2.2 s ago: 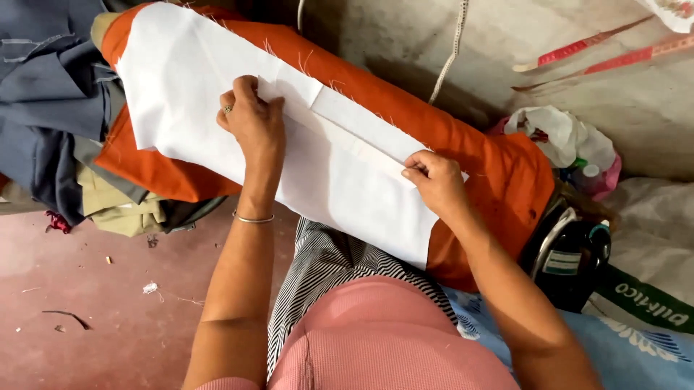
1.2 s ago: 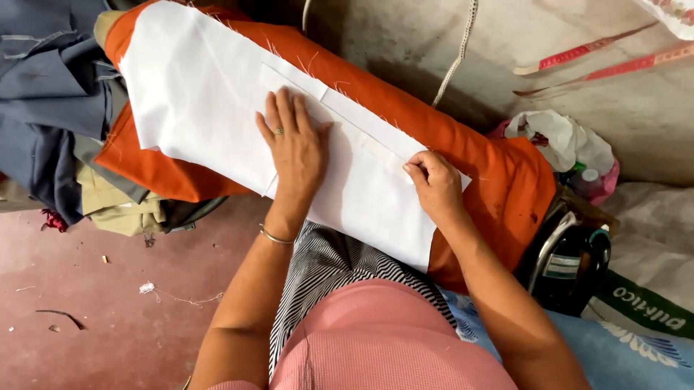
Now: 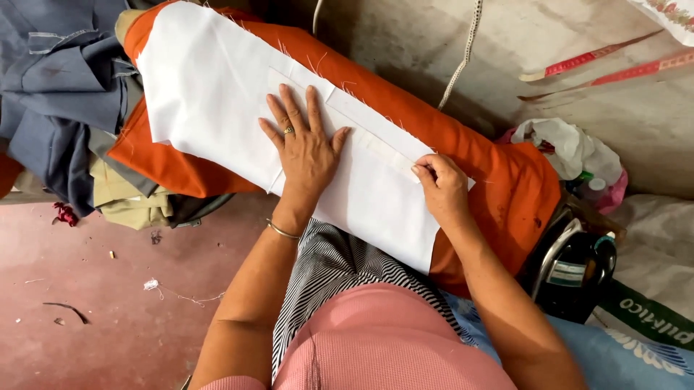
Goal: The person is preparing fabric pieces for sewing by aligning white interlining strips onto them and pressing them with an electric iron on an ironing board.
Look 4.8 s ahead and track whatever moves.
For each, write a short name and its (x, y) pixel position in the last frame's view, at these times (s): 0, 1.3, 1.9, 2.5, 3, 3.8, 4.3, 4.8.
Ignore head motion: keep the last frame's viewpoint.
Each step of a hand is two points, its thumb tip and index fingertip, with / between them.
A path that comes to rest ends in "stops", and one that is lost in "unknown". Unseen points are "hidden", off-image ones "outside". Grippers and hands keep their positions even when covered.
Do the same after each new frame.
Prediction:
white interlining strip: (347, 126) (366, 129) (384, 140) (365, 137) (362, 134) (362, 132) stops
black and steel electric iron: (574, 270) (574, 270) (565, 271) (575, 271) (575, 274) (570, 274) (574, 276) (547, 241)
left hand: (348, 126)/(307, 90) (361, 138)/(305, 98) (383, 144)/(313, 99) (374, 141)/(311, 98) (376, 140)/(310, 98) (379, 136)/(316, 94) stops
right hand: (414, 164)/(418, 164) (424, 168)/(429, 164) (584, 262)/(582, 273) (582, 246)/(614, 232) (588, 246)/(626, 236) (596, 260)/(590, 265) (605, 262)/(600, 276) (571, 243)/(576, 252)

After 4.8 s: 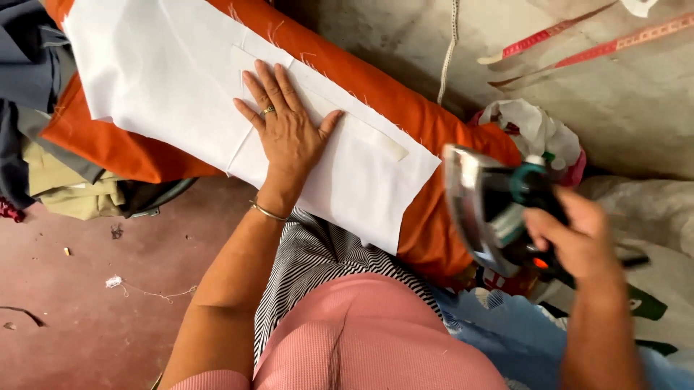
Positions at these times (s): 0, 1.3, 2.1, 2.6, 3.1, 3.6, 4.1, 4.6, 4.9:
white interlining strip: (318, 105) (284, 90) (259, 70) stops
black and steel electric iron: (507, 214) (353, 131) (327, 104) (380, 123) (392, 123) (393, 131) (351, 129) (320, 118) (271, 92)
left hand: (345, 110)/(276, 67) (281, 73)/(228, 37) (252, 63)/(206, 20) (339, 95)/(353, 89) (344, 96)/(361, 88) (343, 113)/(362, 81) (284, 119)/(282, 91) (274, 109)/(259, 68) (205, 53)/(159, 18)
right hand: (529, 215)/(533, 223) (348, 132)/(355, 103) (315, 112)/(329, 86) (509, 198)/(530, 162) (593, 209)/(586, 208) (563, 141)/(552, 133) (346, 118)/(349, 81) (324, 114)/(309, 71) (280, 86)/(265, 38)

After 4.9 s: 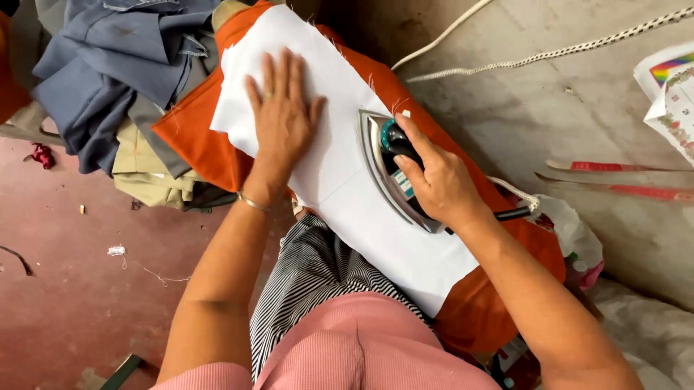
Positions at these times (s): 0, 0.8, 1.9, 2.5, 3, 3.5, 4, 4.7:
black and steel electric iron: (403, 170) (382, 143) (452, 220) (493, 254) (553, 315) (568, 339) (584, 354) (546, 337)
left hand: (323, 97)/(296, 59) (278, 62)/(283, 58) (377, 161)/(384, 137) (379, 165)/(385, 138) (409, 208)/(418, 175) (416, 228)/(432, 196) (421, 229)/(435, 194) (409, 227)/(420, 198)
right hand: (401, 159)/(401, 117) (381, 130)/(383, 86) (448, 209)/(454, 165) (488, 240)/(510, 192) (572, 304)/(588, 270) (597, 330)/(612, 306) (608, 343)/(622, 329) (578, 320)/(572, 325)

